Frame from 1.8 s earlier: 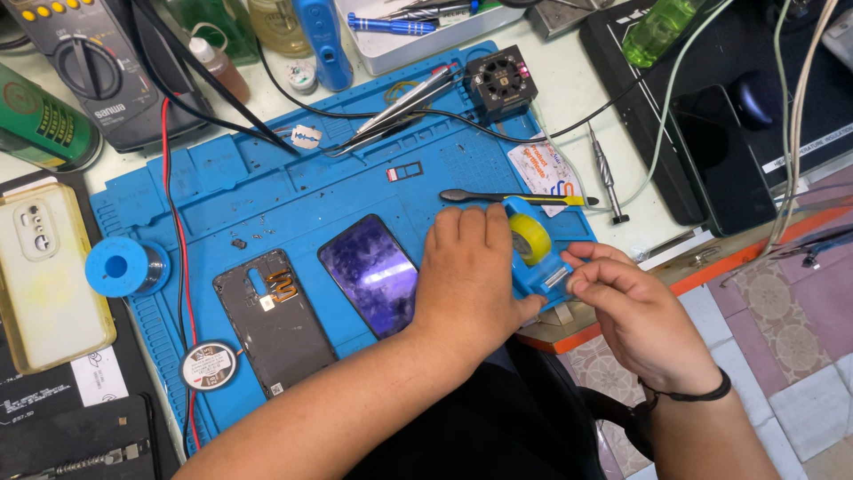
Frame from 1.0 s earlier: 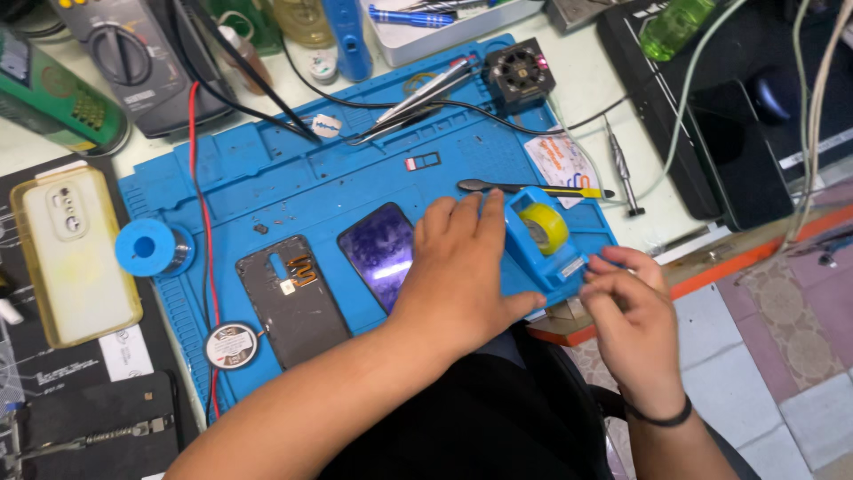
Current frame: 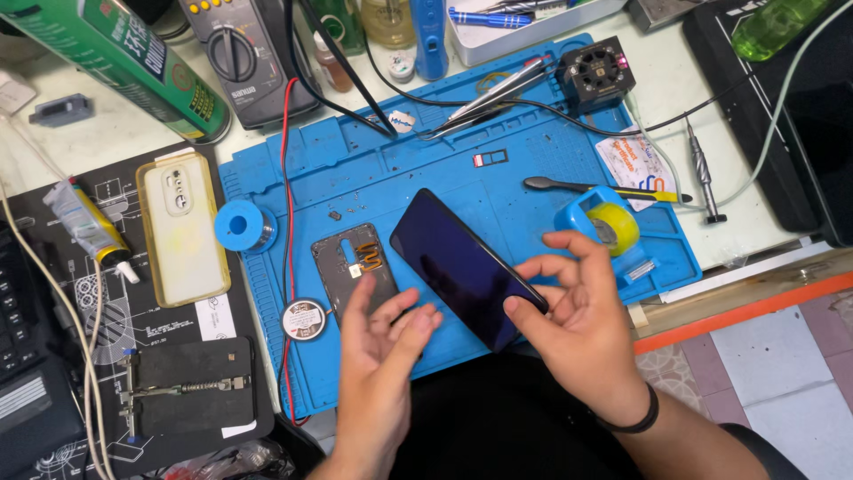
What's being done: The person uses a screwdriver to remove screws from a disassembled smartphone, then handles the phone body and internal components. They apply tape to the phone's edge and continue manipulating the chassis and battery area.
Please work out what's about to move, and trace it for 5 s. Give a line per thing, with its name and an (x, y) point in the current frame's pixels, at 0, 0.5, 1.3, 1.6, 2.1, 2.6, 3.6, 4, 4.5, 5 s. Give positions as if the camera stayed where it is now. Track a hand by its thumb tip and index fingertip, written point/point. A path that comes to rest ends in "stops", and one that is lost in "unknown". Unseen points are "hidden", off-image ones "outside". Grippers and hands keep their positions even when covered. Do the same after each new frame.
black smartphone body: (467, 271) (443, 284) (425, 296) (431, 300) (433, 303) (432, 309) (437, 282) (451, 288) (458, 272) (458, 272)
blue tape dispenser with yellow tape: (608, 236) (608, 236) (608, 236) (608, 236) (608, 236) (608, 236) (608, 236) (592, 240) (590, 239) (593, 257)
left hand: (419, 322)/(375, 277) (461, 316)/(430, 262) (454, 336)/(421, 268) (461, 338)/(423, 246) (467, 339)/(426, 245) (478, 353)/(424, 258) (446, 287)/(411, 258) (457, 306)/(411, 255) (575, 336)/(567, 221) (582, 298)/(562, 198)
right hand: (512, 306)/(550, 237) (504, 379)/(535, 312) (507, 347)/(494, 328) (506, 346)/(499, 329) (506, 345)/(501, 329) (497, 344)/(497, 323) (618, 282)/(646, 242) (605, 293)/(613, 257) (608, 269)/(602, 255) (630, 271)/(617, 271)

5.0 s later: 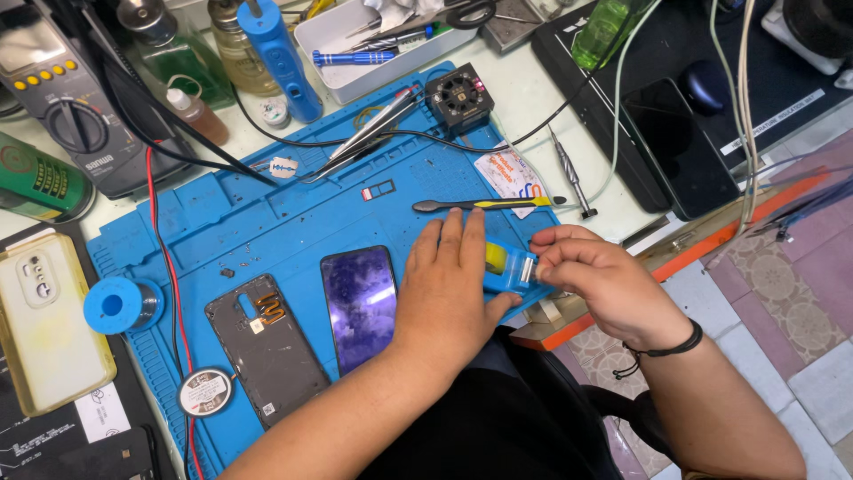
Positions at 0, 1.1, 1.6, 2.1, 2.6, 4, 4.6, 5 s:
black smartphone body: (360, 307) (360, 307) (360, 307) (346, 338) (415, 364) (325, 357) (333, 356) (349, 354)
blue tape dispenser with yellow tape: (505, 265) (504, 267) (487, 263) stops
left hand: (512, 305)/(472, 213) (516, 313)/(474, 204) outside/(507, 411) outside/(379, 448) (441, 355)/(409, 203) (390, 349)/(377, 288) (405, 346)/(376, 295) (419, 356)/(380, 302)
right hand: (551, 270)/(540, 272) (556, 275)/(549, 281) (424, 387)/(438, 303) (394, 358)/(406, 260) (451, 314)/(421, 220) (450, 332)/(439, 314) (443, 333)/(438, 311) (441, 322)/(436, 311)

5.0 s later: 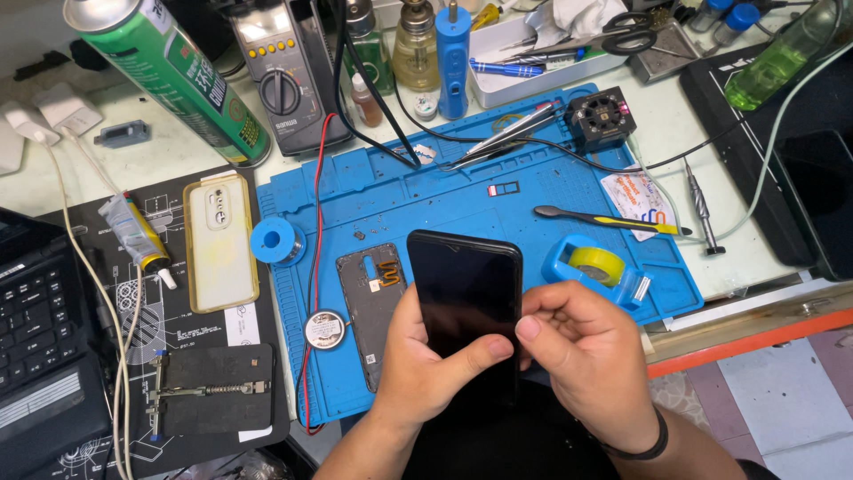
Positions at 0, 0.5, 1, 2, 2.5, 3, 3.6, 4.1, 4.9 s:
black smartphone body: (468, 313) (451, 306) (507, 319) (410, 282) (423, 288) (433, 287) (440, 294) (461, 293) (459, 284)
left hand: (501, 343)/(473, 287) (486, 331)/(460, 282) (506, 362)/(489, 323) (464, 307)/(422, 263) (495, 321)/(440, 273) (487, 312)/(443, 241) (486, 317)/(449, 252) (498, 320)/(466, 251) (496, 345)/(448, 219)
right hand: (523, 320)/(519, 309) (500, 353)/(503, 312) (531, 331)/(514, 285) (514, 369)/(500, 336) (520, 367)/(520, 349) (511, 362)/(505, 327) (508, 364)/(503, 323) (520, 351)/(515, 254) (537, 308)/(538, 274)

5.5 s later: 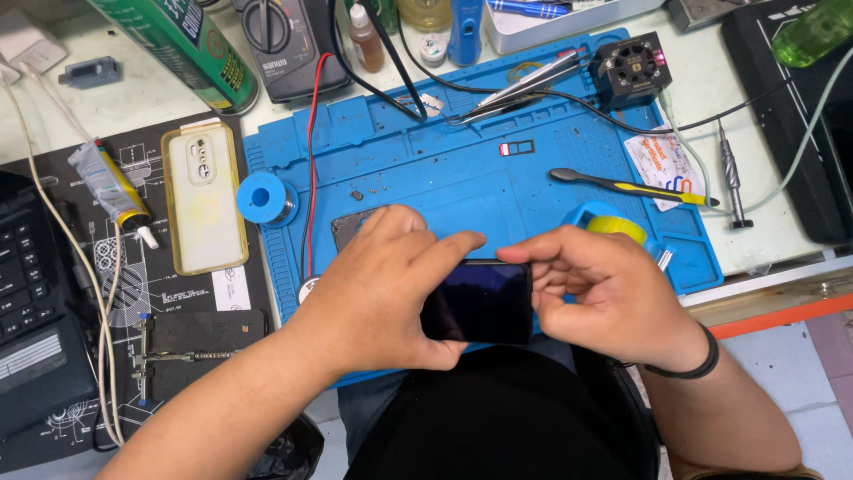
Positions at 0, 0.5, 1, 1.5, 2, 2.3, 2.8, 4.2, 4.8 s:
black smartphone body: (473, 301) (402, 244) (405, 255) (440, 258) (445, 253) (449, 257) (454, 258) (466, 278) (458, 280)
left hand: (454, 349)/(482, 241) (434, 257)/(388, 211) (475, 292)/(386, 194) (470, 310)/(379, 183) (461, 334)/(387, 182) (452, 338)/(396, 186) (439, 339)/(419, 189) (404, 311)/(451, 220) (399, 318)/(435, 220)
right hand: (540, 301)/(506, 258) (506, 314)/(519, 282) (496, 347)/(487, 308) (487, 303)/(487, 283) (485, 294)/(495, 224) (492, 288)/(508, 203) (526, 258)/(522, 224) (539, 261)/(514, 238) (498, 224)/(477, 196)

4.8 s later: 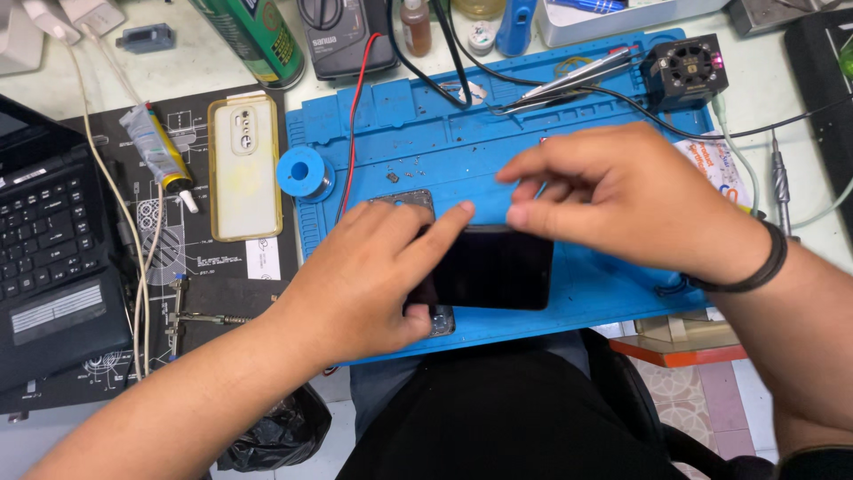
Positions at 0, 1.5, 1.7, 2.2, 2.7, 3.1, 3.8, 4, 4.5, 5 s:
black smartphone body: (482, 269) (521, 289) (527, 273) (562, 259) (567, 264) (558, 268) (555, 261) (550, 260) (523, 273) (510, 310)
phone rear housing with silver plate: hidden (478, 283) (445, 260) (417, 277) (409, 267) (366, 265) (412, 269) (410, 267) (411, 246) (411, 246)
dark gray phone back cover: (424, 267) (424, 267) (424, 267) (424, 267) (418, 197) (379, 196) (420, 186) stops
small round white-labeled wick spool: (345, 271) (345, 271) (345, 271) (345, 271) (346, 255) (345, 255) (342, 255) (331, 252) (315, 240) (315, 240)
left hand: (419, 301)/(465, 207) (525, 382)/(487, 290) (481, 341)/(450, 272) (439, 331)/(371, 275) (448, 312)/(369, 252) (406, 308)/(340, 257) (437, 301)/(356, 254) (434, 298)/(336, 250) (465, 302)/(425, 230) (474, 335)/(463, 294)
right hand: (528, 217)/(509, 187) (534, 332)/(498, 270) (555, 280)/(499, 264) (590, 264)/(530, 239) (601, 274)/(533, 244) (588, 283)/(527, 252) (572, 275)/(525, 244) (564, 280)/(525, 247) (543, 323)/(504, 276) (557, 357)/(492, 289)

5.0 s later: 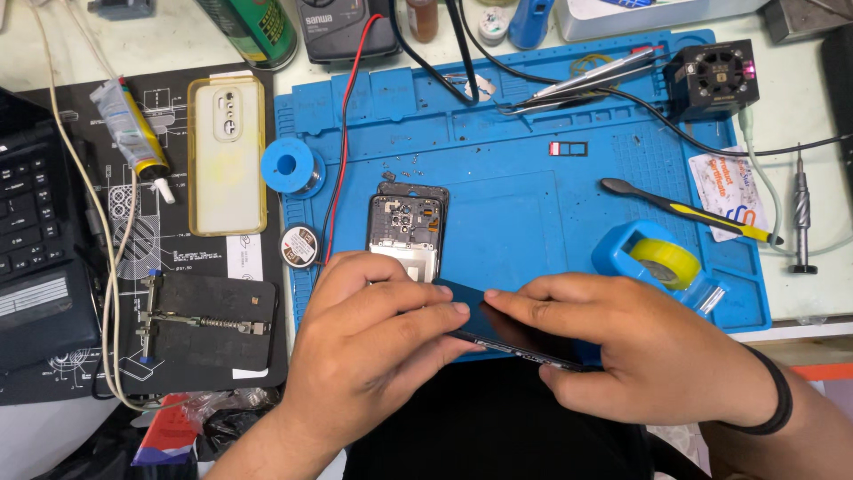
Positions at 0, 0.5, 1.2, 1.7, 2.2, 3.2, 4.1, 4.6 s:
black smartphone body: (504, 328) (508, 339) (510, 346) (508, 338) (516, 326) (489, 311) (476, 346) (478, 343)
left hand: (464, 353)/(456, 312) (485, 373)/(463, 334) (492, 383)/(463, 342) (490, 344)/(451, 283) (480, 303)/(472, 263) (468, 324)/(469, 287) (456, 370)/(454, 341) (454, 376)/(448, 349)
right hand: (550, 378)/(487, 303) (559, 386)/(496, 314) (571, 394)/(496, 316) (552, 385)/(480, 332) (551, 352)/(515, 362) (498, 328)/(509, 297) (493, 366)/(501, 336) (489, 372)/(495, 340)

